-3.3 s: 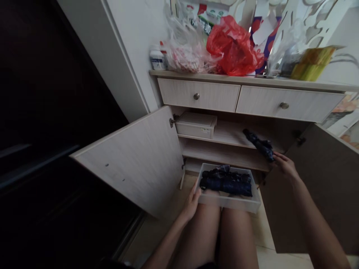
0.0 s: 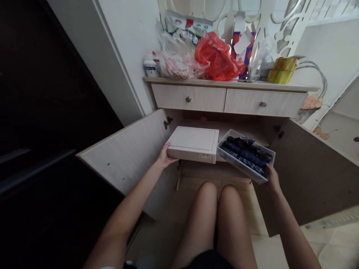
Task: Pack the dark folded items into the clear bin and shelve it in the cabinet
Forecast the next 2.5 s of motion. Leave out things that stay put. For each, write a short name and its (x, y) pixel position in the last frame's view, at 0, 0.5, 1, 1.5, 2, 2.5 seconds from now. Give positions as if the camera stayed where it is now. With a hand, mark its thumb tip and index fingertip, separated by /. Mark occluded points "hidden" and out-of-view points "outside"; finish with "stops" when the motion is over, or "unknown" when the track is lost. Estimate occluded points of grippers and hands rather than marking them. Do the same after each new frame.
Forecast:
white rectangular drawer case: (194, 143) (193, 144) (198, 149) (213, 152) (219, 144) (219, 132)
left hand: (171, 144)/(173, 145) (170, 144)/(172, 145) (175, 148)/(176, 149) (189, 152)/(190, 153) (197, 144)/(197, 146) (201, 129)/(202, 134)
right hand: (265, 164)/(263, 161) (265, 161)/(263, 158) (260, 159)/(256, 158) (243, 152)/(239, 152) (244, 140)/(233, 142) (246, 124)/(240, 125)

